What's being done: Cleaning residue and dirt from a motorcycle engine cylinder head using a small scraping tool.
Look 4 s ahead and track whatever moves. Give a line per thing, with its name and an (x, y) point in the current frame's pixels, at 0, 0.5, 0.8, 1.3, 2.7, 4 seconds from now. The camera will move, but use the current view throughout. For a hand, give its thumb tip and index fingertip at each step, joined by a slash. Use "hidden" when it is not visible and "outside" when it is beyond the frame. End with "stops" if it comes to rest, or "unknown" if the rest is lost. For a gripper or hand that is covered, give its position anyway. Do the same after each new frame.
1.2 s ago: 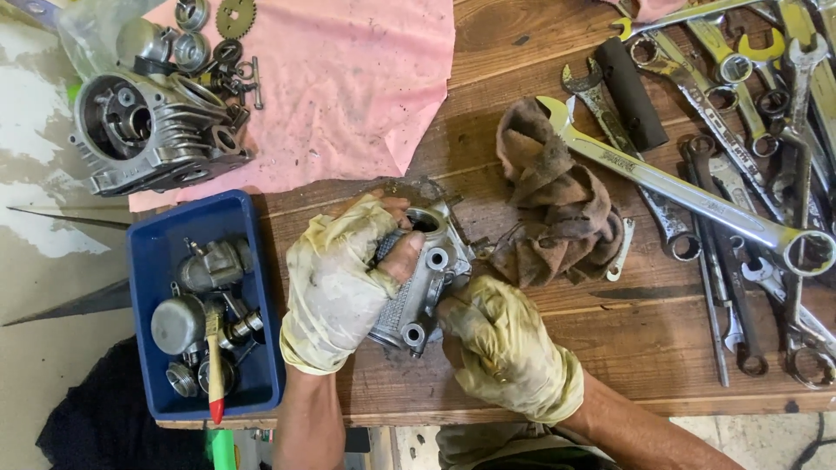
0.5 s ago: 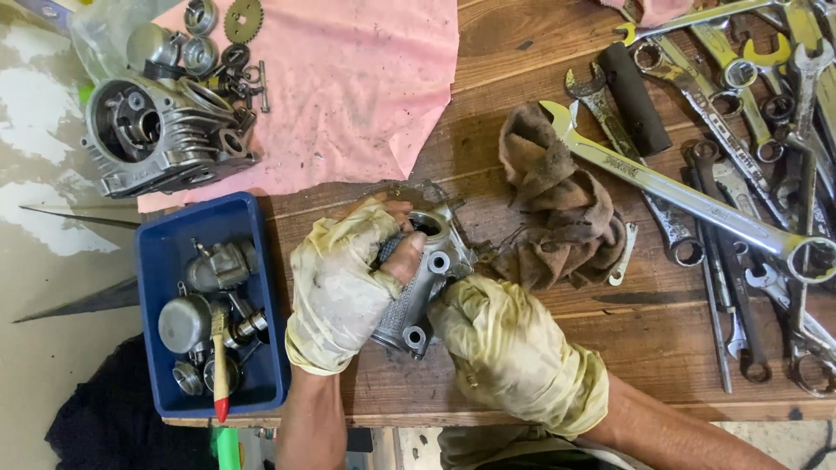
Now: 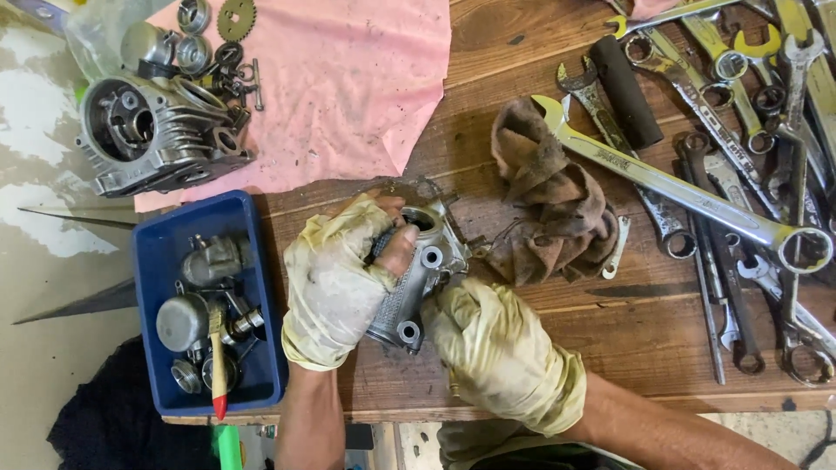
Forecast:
right hand: (459, 336)/(434, 320) (462, 326)/(432, 312) (462, 323)/(430, 309) (458, 322)/(433, 314) (456, 319)/(441, 307) (451, 322)/(438, 309)

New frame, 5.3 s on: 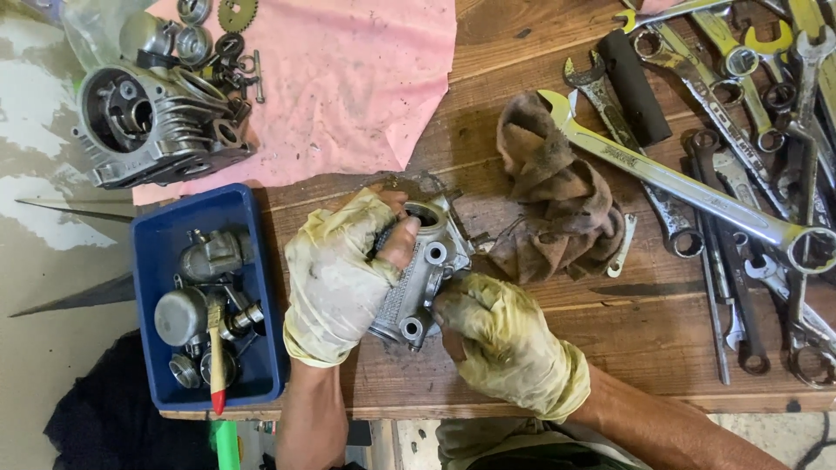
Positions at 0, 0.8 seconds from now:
small scraping tool: (441, 303) (487, 336)
right hand: (451, 318)/(438, 307) (465, 308)/(453, 295)

